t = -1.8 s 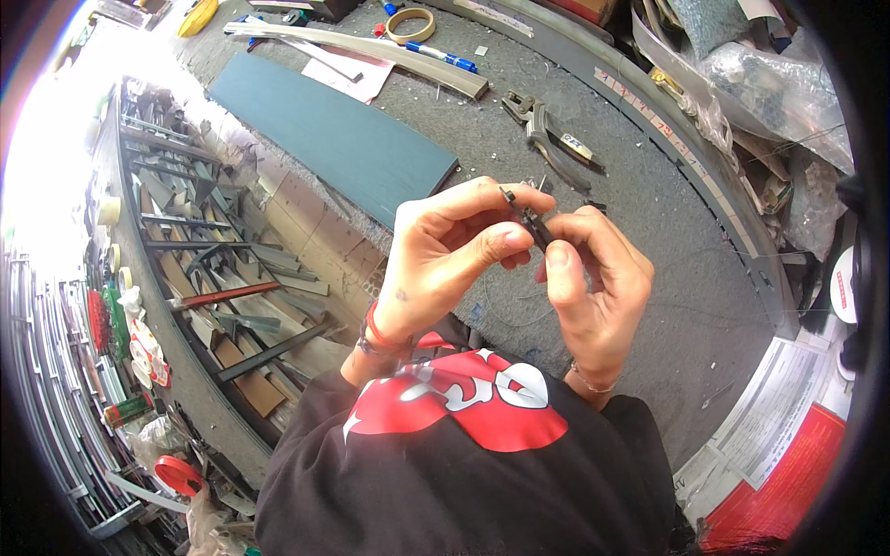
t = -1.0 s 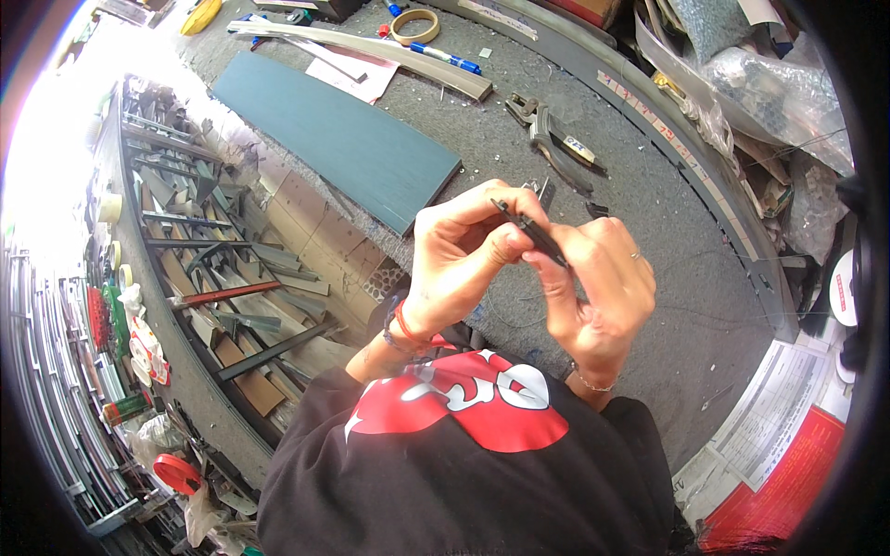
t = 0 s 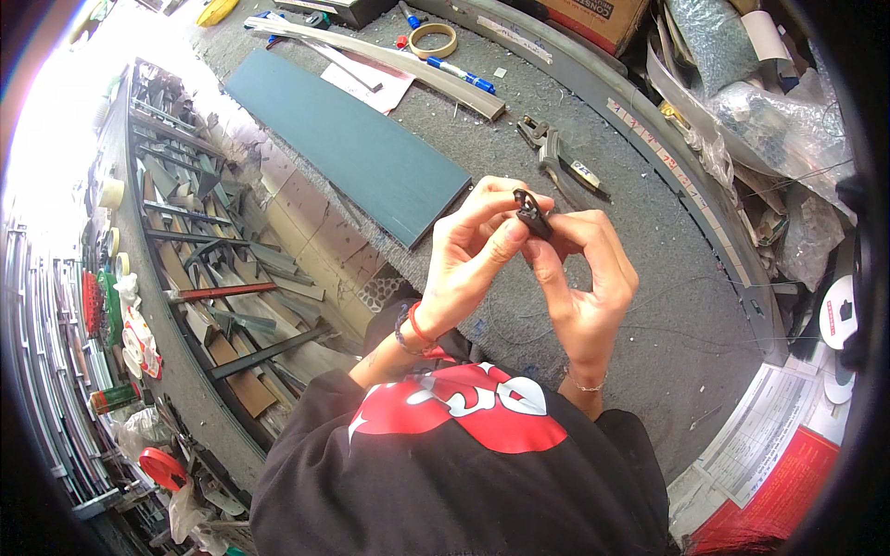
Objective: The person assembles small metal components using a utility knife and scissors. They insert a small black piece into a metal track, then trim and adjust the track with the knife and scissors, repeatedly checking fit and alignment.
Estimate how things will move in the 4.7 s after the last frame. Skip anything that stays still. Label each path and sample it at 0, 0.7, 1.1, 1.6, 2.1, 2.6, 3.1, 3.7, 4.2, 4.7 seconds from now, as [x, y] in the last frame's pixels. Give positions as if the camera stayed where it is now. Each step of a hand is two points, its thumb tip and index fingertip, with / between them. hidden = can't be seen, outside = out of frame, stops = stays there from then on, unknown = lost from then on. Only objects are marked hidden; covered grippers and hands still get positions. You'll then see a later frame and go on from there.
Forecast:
small black plastic knife slider: [533, 215] [524, 257] [541, 262] [526, 279] [502, 269] [499, 266] [513, 281] [516, 285] [516, 284] [498, 257]
left hand: [523, 231]/[540, 207] [520, 277]/[530, 255] [525, 287]/[543, 233] [508, 292]/[535, 262] [496, 285]/[510, 247] [507, 294]/[505, 228] [521, 310]/[520, 246] [522, 320]/[529, 249] [521, 311]/[524, 253] [493, 259]/[505, 236]
right hand: [530, 245]/[543, 220] [500, 287]/[525, 252] [518, 296]/[520, 269] [522, 331]/[506, 306] [522, 310]/[489, 311] [505, 291]/[524, 249] [507, 296]/[536, 259] [507, 299]/[538, 266] [506, 296]/[538, 262] [492, 275]/[524, 249]

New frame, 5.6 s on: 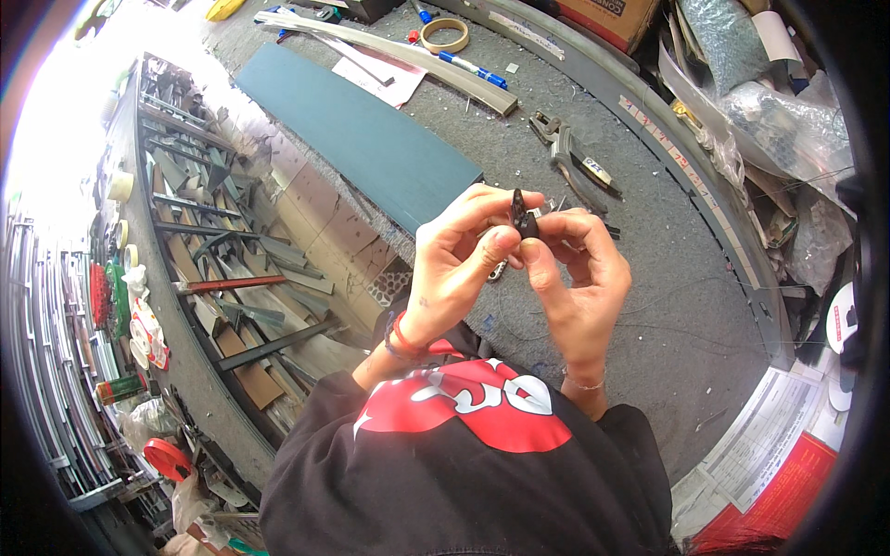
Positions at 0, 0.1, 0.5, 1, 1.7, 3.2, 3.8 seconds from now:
small black plastic knife slider: [523, 218] [521, 217] [516, 218] [520, 215] [515, 200] [697, 198] [683, 194]
silver metal utility knife handle: [498, 268] [498, 268] [498, 268] [498, 268] [498, 268] [526, 219] [493, 209]
left hand: [514, 230]/[530, 202] [515, 228]/[531, 203] [493, 198]/[524, 195] [503, 199]/[525, 199] [500, 197]/[522, 181] [525, 238]/[509, 217] [568, 236]/[543, 198]
right hand: [526, 242]/[536, 228] [534, 239]/[536, 227] [535, 244]/[531, 213] [532, 240]/[528, 211] [527, 211]/[517, 200] [704, 205]/[681, 198] [690, 205]/[659, 194]

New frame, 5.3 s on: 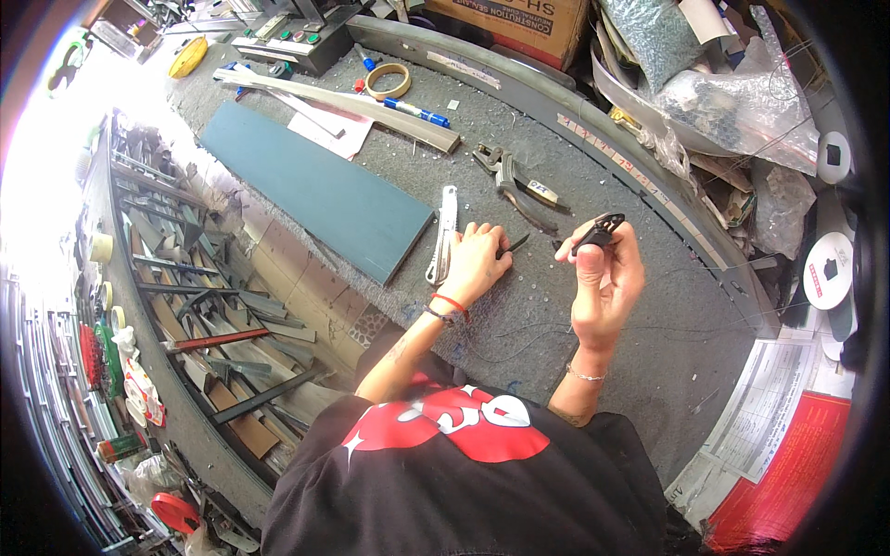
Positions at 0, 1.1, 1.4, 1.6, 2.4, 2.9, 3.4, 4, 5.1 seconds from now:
small black plastic knife slider: [598, 234] [509, 246] [505, 259] [507, 266] [506, 245] [541, 202] hidden hidden [444, 279]
silver metal utility knife handle: [444, 234] [444, 234] [444, 234] [444, 234] [444, 234] [445, 212] [508, 200] [577, 166] [363, 178]
black snap-off knife blade: [513, 246] [444, 189] [452, 196] [454, 198] [463, 187] [540, 152] [672, 344] [595, 314] [388, 223]
left hand: [508, 256]/[501, 246] [453, 170]/[449, 166] [462, 175]/[455, 173] [465, 179]/[457, 180] [470, 173]/[466, 176] [456, 248]/[442, 216] [523, 209]/[522, 211] [558, 126]/[602, 147] [322, 156]/[374, 155]
right hand: [587, 241]/[578, 242] [495, 250]/[517, 254] [486, 265]/[513, 266] [491, 274]/[508, 272] [507, 232]/[491, 242] [551, 203]/[529, 213] [627, 348]/[601, 340] [574, 353]/[555, 346] [442, 270]/[431, 282]

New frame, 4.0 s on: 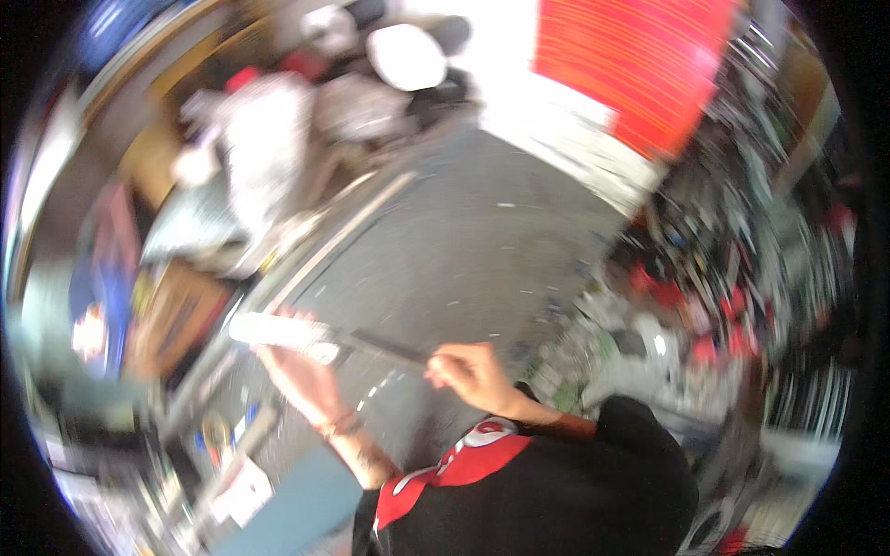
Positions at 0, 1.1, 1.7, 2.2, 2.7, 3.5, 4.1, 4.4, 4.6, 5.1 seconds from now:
small black plastic knife slider: hidden [357, 454] [360, 488] [352, 500] [347, 499] [356, 481] [355, 479] [359, 488] hidden hidden
silver metal utility knife handle: [284, 335] [263, 508] [290, 536] [302, 534] [304, 522] [321, 503] [319, 509] [323, 516] [322, 517] [335, 508]
black snap-off knife blade: [387, 349] [313, 467] [324, 506] [312, 518] [305, 511] [322, 488] [319, 491] [321, 500] [318, 500] [331, 494]
left hand: [253, 344]/[274, 309] [252, 508]/[257, 475] [279, 542]/[279, 513] [291, 540]/[292, 509] [293, 530]/[297, 497] [311, 501]/[318, 470] [311, 509]/[318, 474] [315, 514]/[319, 480] [314, 512]/[321, 481] [332, 508]/[334, 477]
right hand: [433, 359]/[430, 372] [347, 455]/[362, 463] [363, 499]/[378, 498] [356, 498]/[384, 500] [353, 500]/[356, 497] [360, 484]/[352, 482] [365, 485]/[350, 483] [368, 491]/[355, 492] [359, 486]/[354, 490] [359, 476]/[372, 482]

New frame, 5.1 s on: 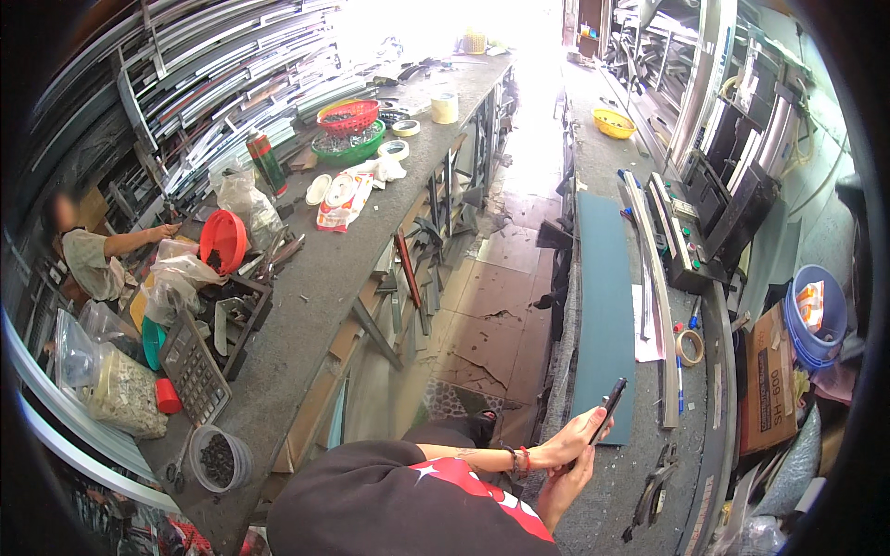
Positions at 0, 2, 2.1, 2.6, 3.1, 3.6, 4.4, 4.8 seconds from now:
silver metal utility knife handle: [604, 418] [588, 423] [590, 420] [589, 415] [593, 413] [593, 407] [580, 402] [587, 412]
black snap-off knife blade: [605, 416] hidden hidden [593, 408] [597, 407] [595, 401] [582, 394] [591, 403]
left hand: [602, 409]/[607, 428] [592, 412]/[600, 432] [590, 408]/[600, 428] [587, 395]/[597, 419] [593, 392]/[604, 417] [590, 387]/[605, 408] [570, 378]/[593, 397] [584, 391]/[598, 417]
right hand: [591, 449]/[577, 448] [572, 451]/[573, 432] [573, 451]/[574, 431] [571, 450]/[571, 430] [575, 451]/[573, 432] [579, 453]/[572, 434] [570, 449]/[574, 429] [568, 454]/[575, 438]

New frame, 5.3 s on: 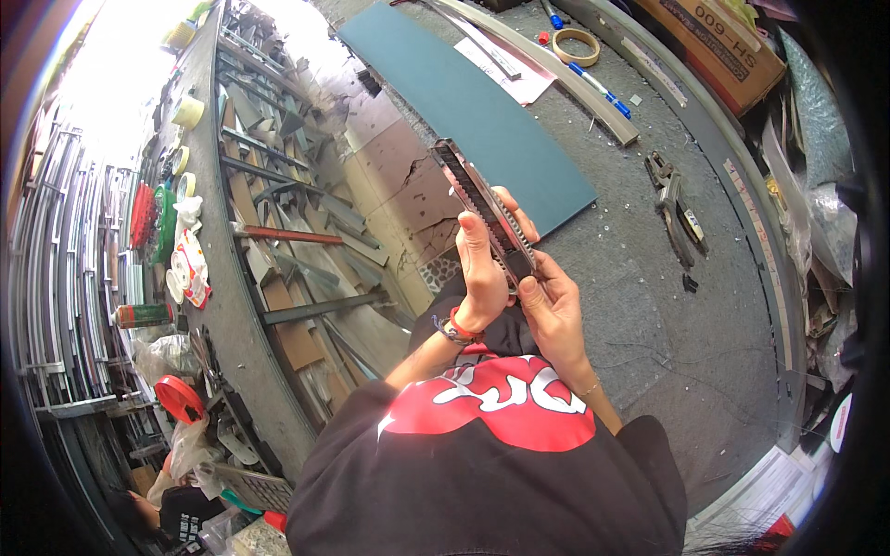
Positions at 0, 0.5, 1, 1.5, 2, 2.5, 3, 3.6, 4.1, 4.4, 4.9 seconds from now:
small black plastic knife slider: [517, 264] [509, 248] [521, 268] [512, 268] [526, 267] [532, 258] [553, 247] [559, 255] [552, 264] [553, 259] [527, 231]
silver metal utility knife handle: [485, 213] [492, 213] [493, 237] [494, 241] [500, 221] [512, 204] [544, 198] [539, 189] [548, 204] [554, 219] [527, 225]
black snap-off knife blade: [480, 203] [474, 186] [461, 214] [466, 223] [491, 210] [507, 193] [541, 186] [537, 175] [547, 180] [555, 169] [528, 158]
left hand: [457, 215]/[509, 207] [454, 203]/[510, 196] [466, 251]/[513, 218] [477, 267]/[520, 232] [469, 220]/[518, 207] [490, 190]/[533, 198] [524, 175]/[557, 195] [508, 168]/[558, 190] [513, 189]/[565, 222] [512, 212]/[573, 244] [504, 197]/[563, 218]
right hand: [526, 277]/[510, 248] [509, 276]/[513, 239] [509, 273]/[517, 255] [516, 265]/[516, 257] [534, 256]/[523, 254] [543, 241]/[524, 254] [565, 230]/[539, 234] [568, 278]/[536, 254] [558, 280]/[535, 273] [552, 276]/[533, 283] [566, 261]/[519, 284]

